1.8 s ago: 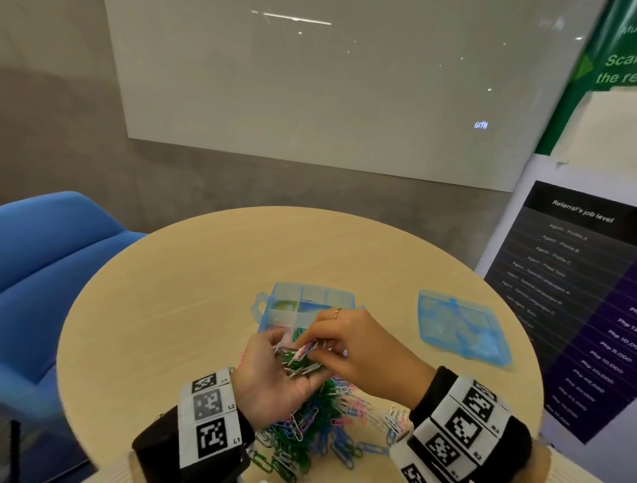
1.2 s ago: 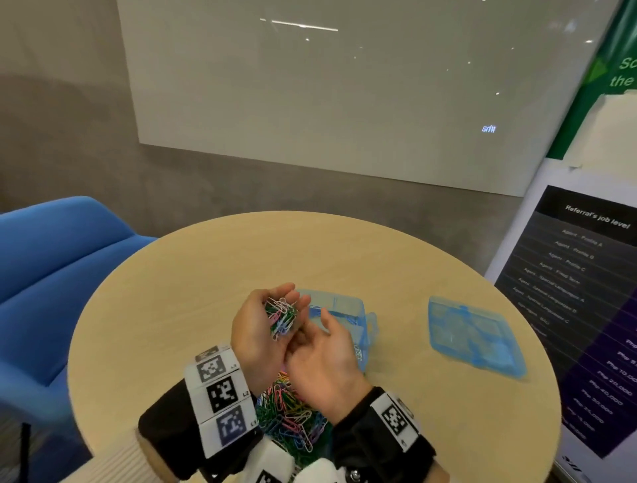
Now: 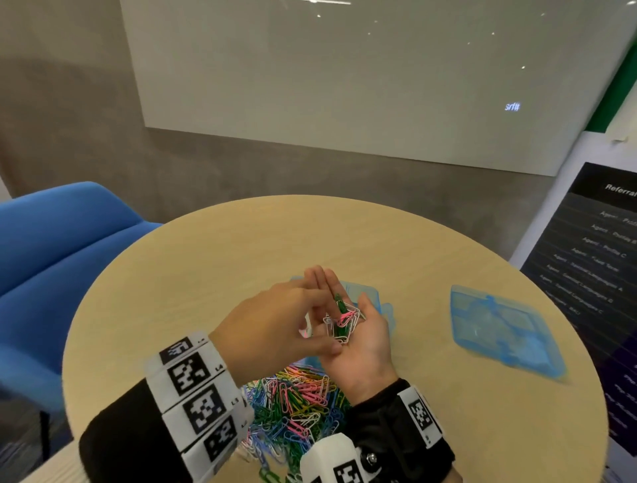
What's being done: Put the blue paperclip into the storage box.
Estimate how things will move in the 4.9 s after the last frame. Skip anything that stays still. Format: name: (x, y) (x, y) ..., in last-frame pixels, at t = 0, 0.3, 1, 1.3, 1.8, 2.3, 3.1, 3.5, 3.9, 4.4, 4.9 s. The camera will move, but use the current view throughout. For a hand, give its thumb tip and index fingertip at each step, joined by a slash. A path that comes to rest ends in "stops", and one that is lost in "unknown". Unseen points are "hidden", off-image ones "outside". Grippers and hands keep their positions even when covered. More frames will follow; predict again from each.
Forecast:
bunch of mixed white, pink and green paperclips: (343, 322) (346, 323) (357, 320) (353, 322) (404, 312) (404, 313) (383, 316) (389, 316) (385, 311) (381, 314) (382, 317)
left hand: (346, 347)/(344, 320) (334, 329)/(334, 326) (340, 319)/(339, 319) (344, 326)/(343, 324) (351, 297)/(354, 297) (367, 286)/(371, 280) (386, 295)/(390, 293) (355, 268)/(358, 267) (370, 298)/(355, 297) (371, 299)/(357, 303) (363, 291)/(352, 290)
right hand: (361, 292)/(319, 273) (358, 292)/(318, 274) (371, 295)/(335, 273) (364, 292)/(323, 274) (417, 293)/(393, 267) (429, 292)/(391, 269) (410, 285)/(364, 273) (416, 288)/(370, 276) (418, 282)/(368, 266) (409, 283)/(361, 267) (408, 284)/(364, 266)

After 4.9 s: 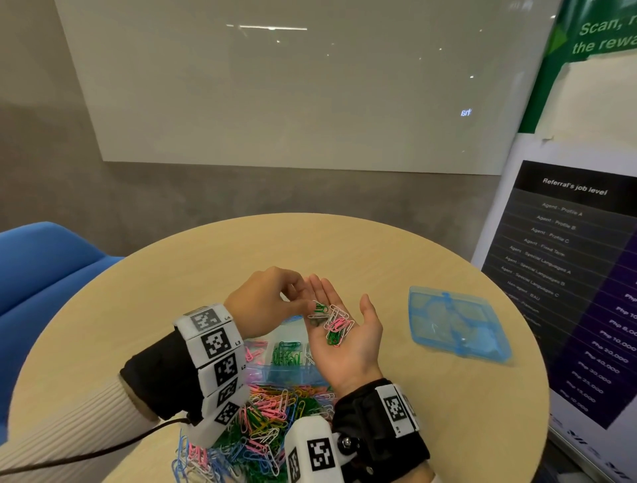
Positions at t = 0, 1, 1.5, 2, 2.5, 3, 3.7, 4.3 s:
green paperclip: (318, 310) (300, 304) hidden hidden hidden hidden hidden hidden
left hand: (315, 302)/(305, 303) (299, 285)/(305, 291) (324, 313)/(307, 314) (316, 316)/(314, 317) (289, 307)/(282, 312) (343, 329)/(319, 331) (326, 316)/(319, 314) (323, 316)/(308, 314)

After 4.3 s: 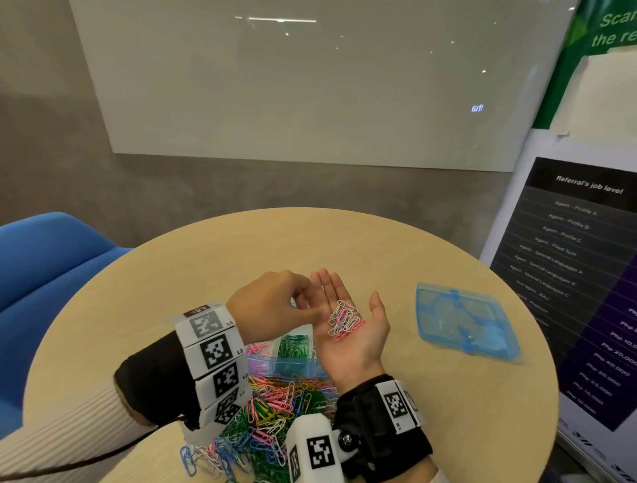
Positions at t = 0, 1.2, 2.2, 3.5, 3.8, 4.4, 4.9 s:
bunch of mixed white, pink and green paperclips: (345, 320) (335, 321) (334, 320) (325, 322) (329, 321) (324, 322) (317, 322)
pink paperclip: hidden hidden hidden (317, 342) (321, 339) (270, 318) hidden
left hand: (331, 310)/(316, 307) (300, 316)/(296, 316) (329, 307)/(325, 314) (315, 317)/(304, 321) (326, 336)/(314, 329) (268, 312)/(256, 320) (313, 304)/(312, 303)
right hand: (369, 287)/(327, 274) (361, 287)/(314, 276) (355, 290)/(305, 280) (352, 290)/(306, 279) (354, 291)/(307, 282) (353, 290)/(308, 283) (351, 287)/(299, 281)

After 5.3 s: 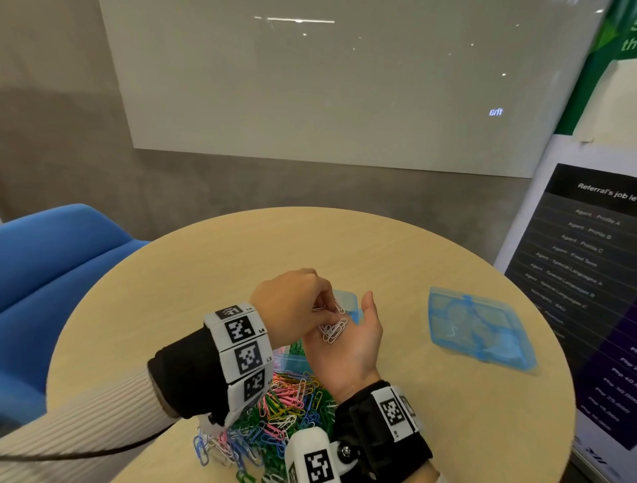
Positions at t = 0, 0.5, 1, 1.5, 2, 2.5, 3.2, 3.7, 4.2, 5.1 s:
bunch of mixed white, pink and green paperclips: (332, 329) (332, 332) (324, 335) (322, 330) (373, 319) (379, 317) (387, 324) (387, 333) stops
left hand: (341, 311)/(337, 306) (340, 317)/(333, 314) (336, 317)/(325, 319) (339, 313)/(328, 314) (331, 259)/(320, 268) (329, 268)/(323, 281) (346, 317)/(334, 309) (334, 300)/(327, 298) (323, 310)/(319, 299) (328, 305)/(325, 294)
right hand: (365, 289)/(316, 293) (350, 295)/(318, 297) (333, 306)/(310, 296) (336, 304)/(302, 285) (386, 302)/(365, 278) (390, 302)/(375, 279) (398, 306)/(382, 284) (396, 306)/(379, 284) (396, 303)/(379, 279) (394, 306)/(375, 284)

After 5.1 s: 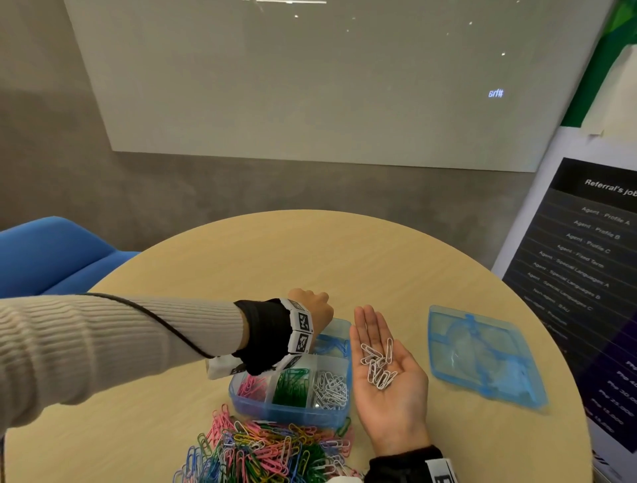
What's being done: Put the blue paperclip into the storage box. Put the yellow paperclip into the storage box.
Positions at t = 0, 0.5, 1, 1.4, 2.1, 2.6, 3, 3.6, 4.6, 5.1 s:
bunch of mixed white, pink and green paperclips: (378, 364) (377, 364) (379, 363) (374, 355) (327, 386) stops
small bunch of white paperclips: hidden hidden hidden hidden hidden outside outside (323, 465) (249, 418) (322, 367)
pink paperclip: hidden hidden hidden hidden hidden hidden hidden hidden (233, 395) (244, 416)
left hand: (319, 333)/(316, 319) (316, 330)/(299, 319) (331, 336)/(321, 336) (329, 345)/(324, 350) (235, 438)/(250, 430) outside outside outside (244, 389)/(289, 407) (244, 398)/(282, 398)
right hand: (390, 343)/(368, 316) (390, 343)/(370, 317) (392, 342)/(372, 315) (384, 326)/(367, 303) (316, 330)/(296, 337) (335, 418)/(342, 414) outside/(407, 479) (332, 460)/(328, 457) (245, 412)/(255, 406) (321, 357)/(327, 355)

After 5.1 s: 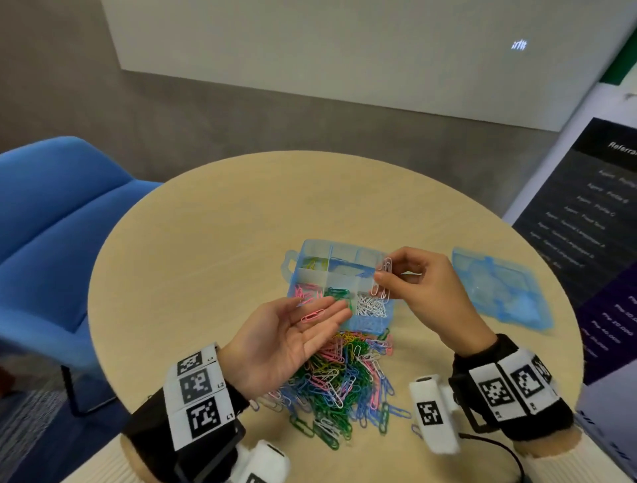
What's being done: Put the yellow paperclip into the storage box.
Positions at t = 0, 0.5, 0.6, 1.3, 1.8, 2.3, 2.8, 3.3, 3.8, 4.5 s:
pink paperclip: (310, 316) (297, 288) hidden hidden hidden hidden hidden hidden hidden hidden
bunch of yellow and green paperclips: hidden hidden hidden hidden (358, 345) (351, 332) (314, 315) (313, 309) (312, 310) (306, 314)
left hand: (310, 301)/(341, 304) (281, 265)/(315, 275) (260, 239)/(298, 259) (312, 278)/(315, 275) (305, 292)/(309, 291) (295, 266)/(314, 275) (312, 288)/(352, 296) (304, 279)/(345, 291) (303, 282)/(343, 295) (294, 274)/(348, 293)
right hand: (376, 273)/(382, 272) (370, 284)/(370, 280) (366, 290)/(364, 289) (349, 355)/(334, 328) (346, 354)/(338, 339) (357, 332)/(359, 331) (318, 308)/(318, 305) (325, 285)/(323, 284) (329, 289)/(324, 286) (323, 310)/(311, 300)

